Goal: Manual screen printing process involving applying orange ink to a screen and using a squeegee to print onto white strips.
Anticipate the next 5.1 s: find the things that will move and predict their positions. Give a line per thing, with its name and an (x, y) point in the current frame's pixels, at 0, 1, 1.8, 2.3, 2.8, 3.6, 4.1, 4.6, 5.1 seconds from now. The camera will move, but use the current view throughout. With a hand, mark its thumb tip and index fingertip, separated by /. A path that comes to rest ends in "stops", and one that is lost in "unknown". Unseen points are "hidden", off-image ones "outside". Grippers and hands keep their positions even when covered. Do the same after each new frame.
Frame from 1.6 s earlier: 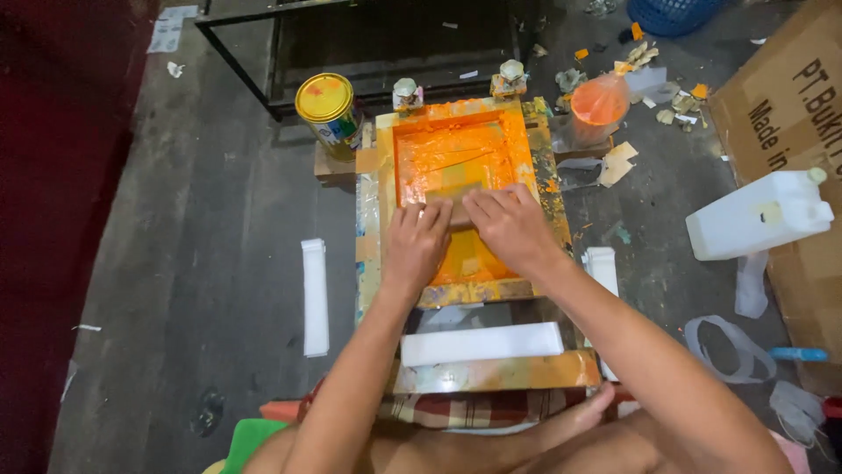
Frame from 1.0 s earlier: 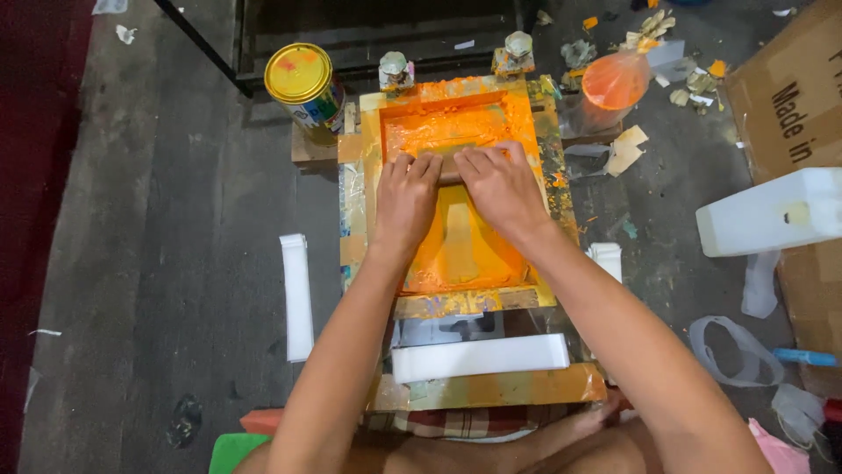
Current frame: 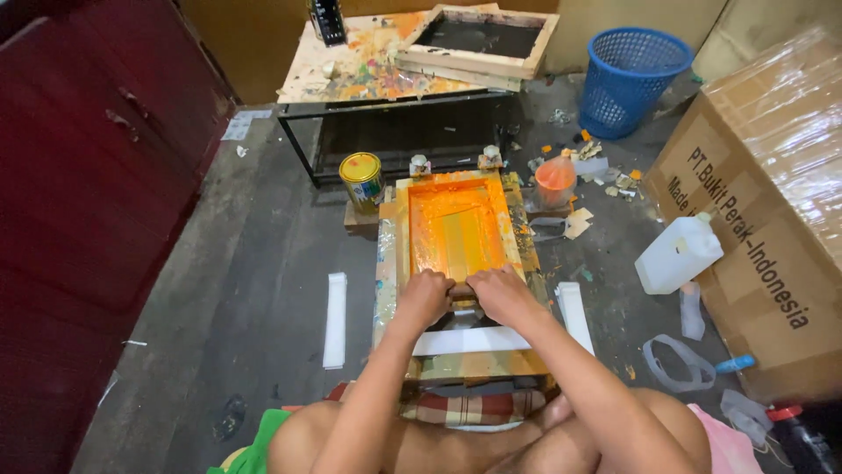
wooden squeegee: (460, 287) (461, 283) (463, 283) (462, 286) (467, 281) (456, 256) (452, 205) (454, 244) (459, 288)
left hand: (445, 299)/(446, 293) (453, 296)/(456, 296) (459, 298)/(459, 290) (456, 302)/(457, 288) (455, 299)/(457, 292) (446, 263)/(450, 249) (443, 206)/(446, 196) (445, 250)/(446, 245) (446, 298)/(447, 293)
right hand: (484, 291)/(472, 286) (469, 323)/(467, 292) (468, 329)/(468, 291) (475, 322)/(469, 296) (483, 302)/(475, 292) (473, 264)/(462, 252) (463, 209)/(457, 201) (472, 245)/(461, 239) (482, 293)/(469, 288)

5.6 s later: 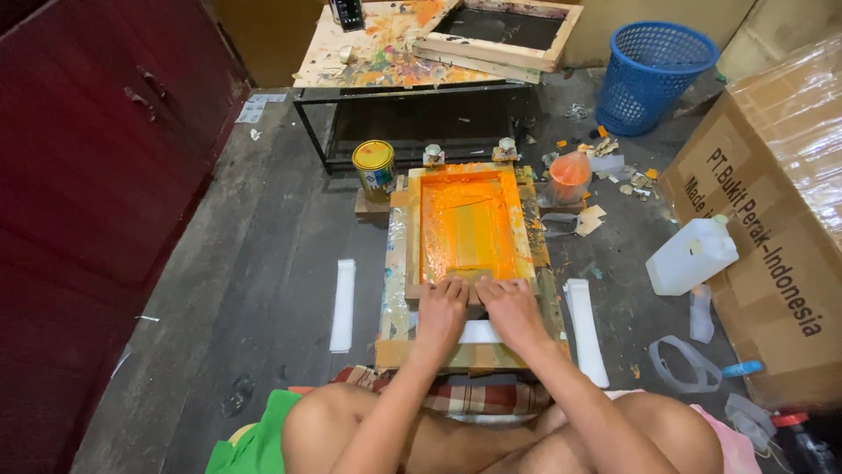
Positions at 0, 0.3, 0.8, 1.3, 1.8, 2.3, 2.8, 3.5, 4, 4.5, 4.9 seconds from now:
wooden squeegee: (470, 279) (470, 276) (472, 278) (471, 278) (469, 278) (468, 280) (461, 230) (462, 212) (469, 270) (470, 286) (470, 281)
left hand: (465, 298)/(467, 285) (467, 313)/(465, 282) (471, 314)/(468, 283) (471, 315)/(468, 283) (464, 310)/(466, 285) (464, 297)/(468, 277) (453, 238)/(458, 223) (451, 212)/(460, 203) (455, 279)/(456, 280) (459, 303)/(467, 283) (463, 307)/(469, 285)
right hand: (490, 298)/(477, 291) (489, 301)/(475, 287) (491, 305)/(473, 287) (490, 306)/(471, 288) (488, 304)/(470, 286) (485, 302)/(474, 283) (475, 235)/(464, 223) (475, 215)/(465, 206) (486, 274)/(481, 274) (489, 300)/(478, 289) (489, 309)/(474, 289)

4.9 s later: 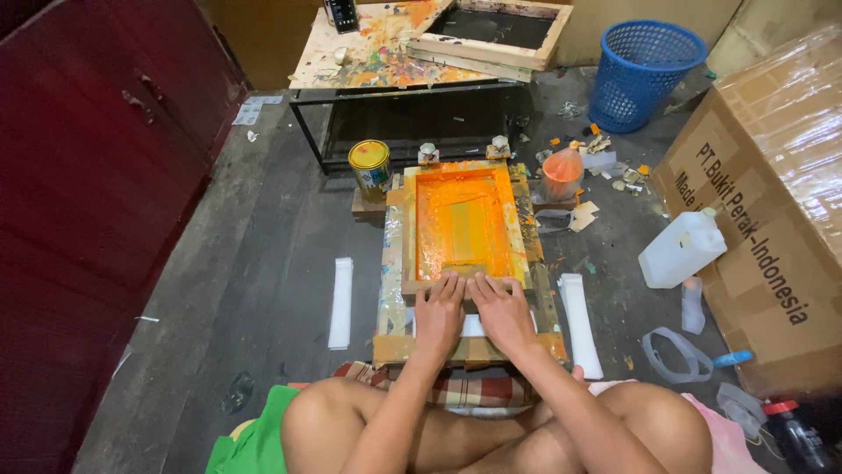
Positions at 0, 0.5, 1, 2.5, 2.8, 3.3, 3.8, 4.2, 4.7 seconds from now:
wooden squeegee: (464, 274) (467, 273) (468, 270) (460, 238) (457, 205) (459, 214) (466, 264) (469, 280) (469, 271)
left hand: (458, 300)/(464, 278) (460, 304)/(466, 279) (460, 300)/(466, 276) (452, 244)/(457, 232) (449, 209)/(453, 196) (450, 214)/(455, 206) (454, 273)/(453, 273) (456, 293)/(456, 288) (467, 300)/(466, 277)
right hand: (483, 302)/(469, 282) (487, 299)/(470, 281) (483, 294)/(469, 280) (467, 235)/(461, 228) (465, 206)/(458, 197) (470, 213)/(464, 209) (485, 268)/(473, 264) (489, 288)/(479, 280) (484, 293)/(471, 280)

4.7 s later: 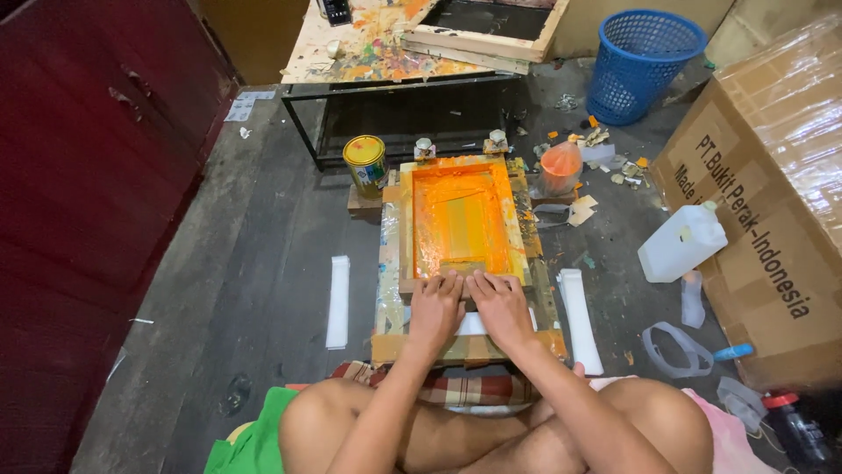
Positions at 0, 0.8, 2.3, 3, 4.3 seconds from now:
wooden squeegee: (464, 271) (465, 271) (457, 246) (453, 192) (461, 277)
left hand: (462, 301)/(461, 277) (463, 302)/(463, 277) (448, 252)/(454, 240) (445, 194)/(449, 184) (451, 296)/(458, 277)
right hand: (480, 293)/(466, 280) (480, 293)/(466, 279) (472, 250)/(462, 240) (462, 190)/(456, 187) (481, 289)/(466, 277)

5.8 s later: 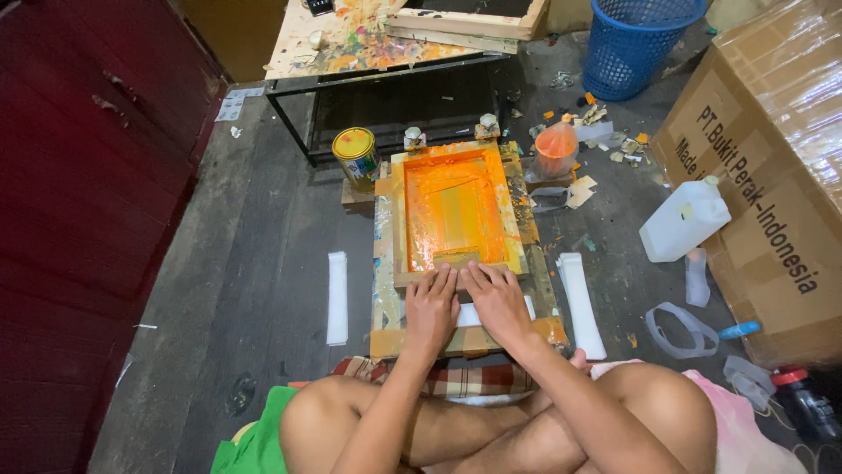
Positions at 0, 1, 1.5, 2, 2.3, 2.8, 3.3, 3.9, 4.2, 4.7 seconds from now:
wooden squeegee: (457, 265) (456, 266) (454, 264) (444, 194) (444, 179) (450, 234) (459, 269) (458, 260) stops
left hand: (454, 294)/(456, 270) (449, 293)/(454, 272) (445, 273)/(451, 257) (437, 198)/(440, 185) (436, 183)/(440, 172) (436, 238)/(444, 229) (443, 279)/(448, 274) (455, 291)/(456, 267) (461, 298)/(458, 269) (461, 297)/(458, 269)
right hand: (476, 287)/(461, 269) (472, 288)/(461, 273) (466, 265)/(462, 260) (456, 195)/(449, 190) (453, 179)/(449, 175) (468, 238)/(462, 234) (482, 274)/(472, 267) (474, 286)/(466, 269) stops

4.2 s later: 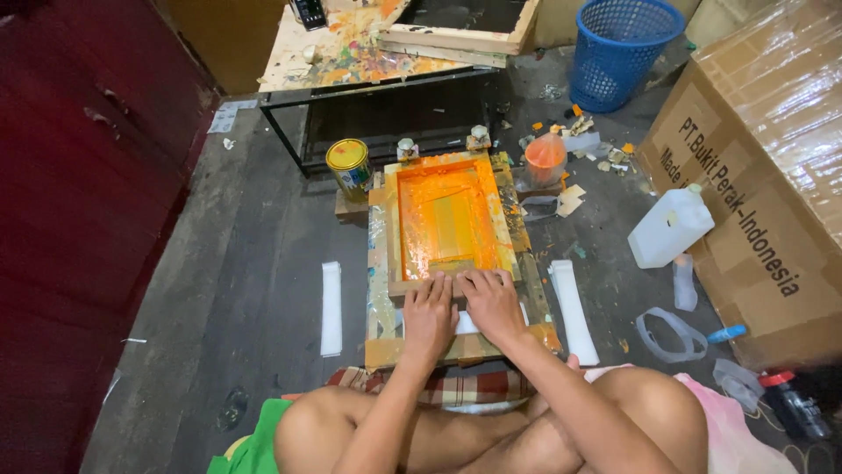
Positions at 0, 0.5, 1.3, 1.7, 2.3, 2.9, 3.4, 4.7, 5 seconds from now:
wooden squeegee: (451, 271) (452, 270) (450, 270) (449, 271) (447, 273) (442, 235) (435, 194) (449, 278) (449, 274)
left hand: (454, 305)/(450, 277) (453, 305)/(450, 277) (453, 307)/(448, 278) (447, 298)/(447, 275) (443, 291)/(446, 272) (434, 244)/(437, 228) (429, 196)/(431, 186) (439, 292)/(444, 283) (444, 292)/(448, 275)
right hand: (468, 293)/(460, 280) (468, 296)/(458, 279) (465, 290)/(456, 279) (463, 286)/(455, 277) (465, 295)/(455, 279) (457, 241)/(442, 224) (446, 195)/(437, 185) (469, 282)/(456, 280) (468, 291)/(453, 274)

